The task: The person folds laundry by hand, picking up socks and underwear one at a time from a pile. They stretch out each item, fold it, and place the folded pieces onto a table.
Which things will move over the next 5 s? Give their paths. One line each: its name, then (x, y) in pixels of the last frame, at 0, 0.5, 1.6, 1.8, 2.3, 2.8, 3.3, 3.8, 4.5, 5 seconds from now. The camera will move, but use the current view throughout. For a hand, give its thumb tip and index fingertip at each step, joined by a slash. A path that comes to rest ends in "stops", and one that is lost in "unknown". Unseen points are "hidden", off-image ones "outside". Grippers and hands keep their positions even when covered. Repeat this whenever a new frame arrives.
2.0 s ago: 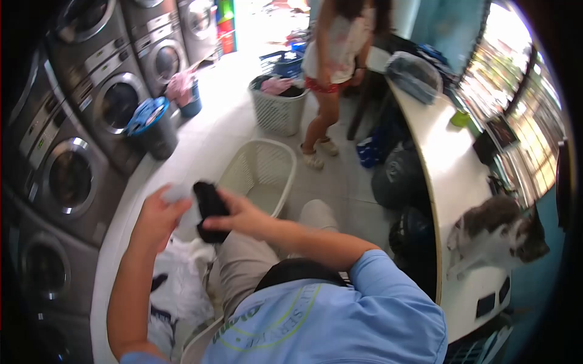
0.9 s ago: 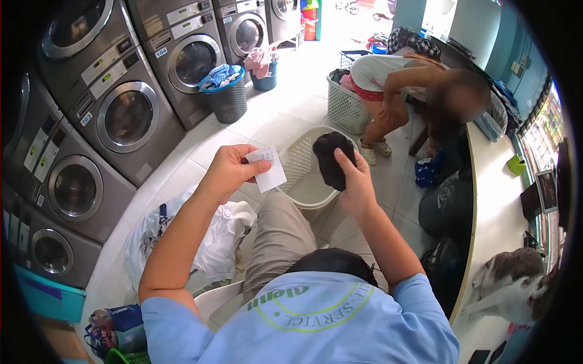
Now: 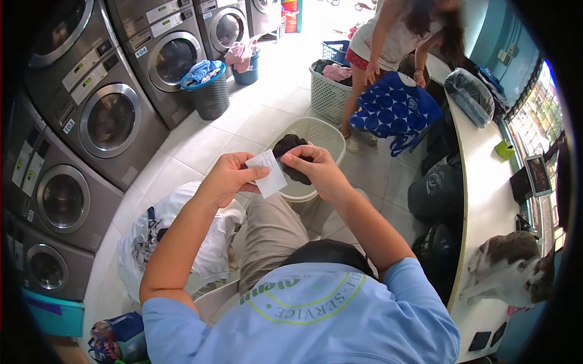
small white paper slip: (268, 174) (272, 180) (142, 199) hidden hidden hidden hidden hidden hidden hidden
black ankle sock: (291, 157) (292, 163) (358, 201) (357, 198) (343, 183) (342, 182) (344, 182) (345, 182) (304, 171) (262, 195)
left hand: (268, 169)/(269, 165) (276, 179)/(275, 171) (132, 191)/(134, 191) (180, 182)/(179, 182) (251, 172)/(251, 172) (254, 171)/(254, 172) (258, 178)/(257, 176) (257, 186)/(260, 177) (293, 143)/(296, 149) (238, 153)/(246, 162)
right hand: (287, 157)/(284, 160) (281, 175)/(285, 168) (351, 197)/(352, 198) (353, 194)/(354, 193) (339, 183)/(343, 184) (338, 180)/(343, 183) (341, 182)/(344, 185) (342, 182)/(344, 184) (313, 180)/(310, 151) (285, 199)/(287, 198)

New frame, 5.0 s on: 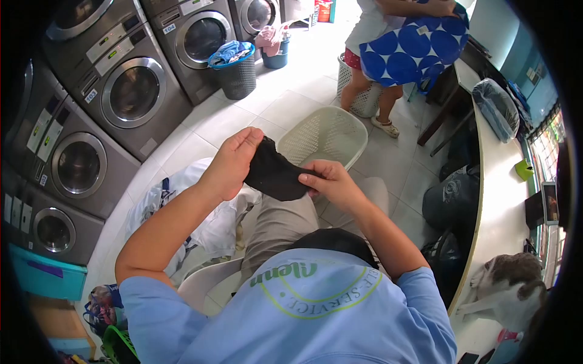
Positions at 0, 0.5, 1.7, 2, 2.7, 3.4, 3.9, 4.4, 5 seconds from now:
black ankle sock: (276, 174) (251, 194) (254, 208) (244, 209) (227, 197) (231, 192) (270, 221) (281, 218) (281, 220)
smaller black ankle sock: (184, 205) (184, 205) (184, 205) (184, 205) (184, 205) (184, 205) (184, 205) (177, 181) (230, 189)
left hand: (256, 129)/(264, 139) (242, 217)/(244, 218) (247, 190)/(250, 187) (239, 191)/(248, 198) (191, 154)/(202, 155) (202, 164)/(211, 167) (233, 208)/(231, 202) (174, 184)/(177, 192) (203, 197)/(219, 190)
right hand: (299, 181)/(301, 180) (261, 192)/(252, 192) (264, 201)/(268, 191) (257, 204)/(256, 209) (268, 202)/(257, 203) (267, 191)/(256, 193) (293, 209)/(294, 209) (305, 210)/(301, 204) (247, 181)/(246, 176)

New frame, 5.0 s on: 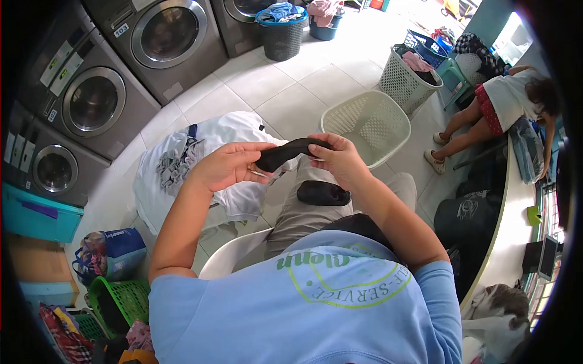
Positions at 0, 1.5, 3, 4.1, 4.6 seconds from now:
black ankle sock: (322, 194) (322, 194) (322, 194) (323, 163) (317, 170)
smaller black ankle sock: (291, 150) (303, 168) (317, 170) (323, 152) (319, 159)
left hand: (260, 153)/(277, 149) (295, 167)/(301, 167) (300, 160)/(292, 167) (286, 158)/(285, 154) (316, 159)/(313, 157)
right hand: (311, 147)/(308, 140) (321, 160)/(320, 155) (334, 173)/(345, 169) (362, 148)/(347, 151) (336, 161)/(330, 164)

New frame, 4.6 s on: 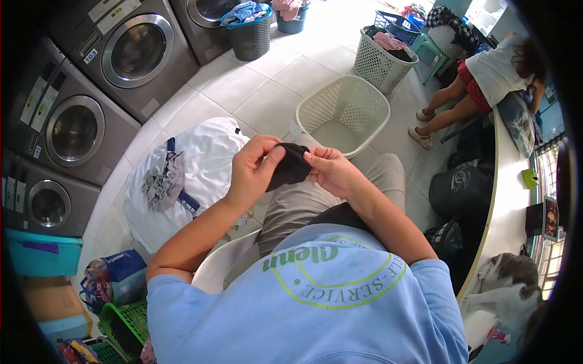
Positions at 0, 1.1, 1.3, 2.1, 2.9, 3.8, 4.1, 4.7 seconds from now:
black ankle sock: (290, 167) (300, 191) stops
smaller black ankle sock: (291, 155) (297, 165) stops
grey underwear: (163, 182) (163, 182) (163, 182) (221, 147) (436, 134) (439, 125) (439, 140) (403, 186)
left hand: (286, 156)/(283, 154) (283, 185)/(272, 188) (219, 165)/(210, 161) (230, 111)/(239, 116) (387, 107)/(397, 111) (389, 98)/(385, 92) (397, 105)/(398, 103) (376, 160)/(379, 154)
right hand: (309, 154)/(304, 158) (320, 186)/(330, 172) (317, 178)/(328, 162) (273, 132)/(280, 114) (500, 125)/(495, 119) (495, 147)/(494, 150) (483, 163)/(485, 158) (440, 209)/(441, 206)

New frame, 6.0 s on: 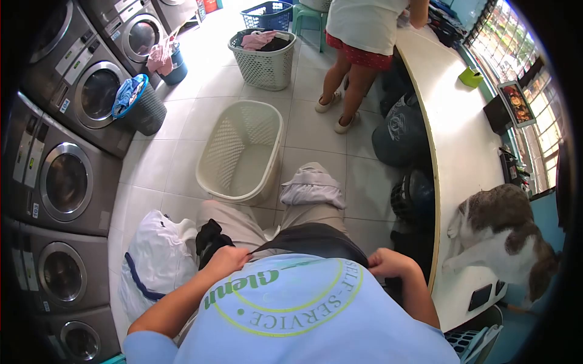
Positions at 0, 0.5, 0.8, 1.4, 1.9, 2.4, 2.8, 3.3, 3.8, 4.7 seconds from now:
grey underwear: (312, 188) (312, 188) (312, 188) (312, 188) (312, 188) (312, 188) (305, 189) (313, 185) (279, 172) (297, 153)
left hand: (250, 259)/(244, 259) (316, 258)/(317, 255) (252, 269)/(240, 265) (225, 318)/(217, 317) (226, 320)/(219, 321) (230, 270)/(224, 272) (248, 238)/(243, 235) (308, 188)/(309, 175) (219, 176)/(213, 170) (231, 143)/(232, 131)
right hand: (362, 276)/(368, 274) (380, 313)/(382, 312) (313, 261)/(317, 256) (345, 275)/(343, 272) (342, 269)/(342, 266) (312, 245)/(315, 250) (316, 194)/(317, 186) (317, 187)/(320, 176) (350, 138)/(354, 137) (362, 134)/(365, 131)

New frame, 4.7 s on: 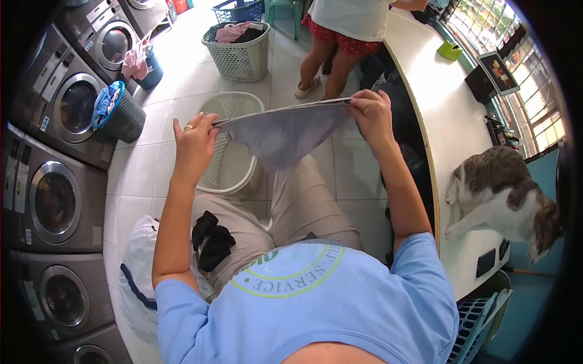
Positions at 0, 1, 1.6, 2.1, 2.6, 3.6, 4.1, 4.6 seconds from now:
black ankle sock: (216, 248) (216, 248) (216, 248) (216, 248) (216, 248) (216, 248) (206, 254) (212, 235)
grey underwear: (284, 131) (312, 191) (306, 196) (303, 167) (319, 163) (429, 120) stops
left hand: (215, 130)/(215, 117) (260, 223)/(266, 217) (248, 213)/(249, 208) (293, 165)/(283, 166) (312, 155)/(318, 151) (212, 242)/(201, 226) (203, 232)/(197, 228) (203, 228)/(194, 219)
right hand: (349, 106)/(352, 104) (372, 208)/(373, 207) (363, 209)/(360, 211) (311, 182)/(319, 166) (336, 159)/(320, 158) (387, 100)/(411, 95) (220, 240)/(226, 227) (231, 219)/(229, 214)

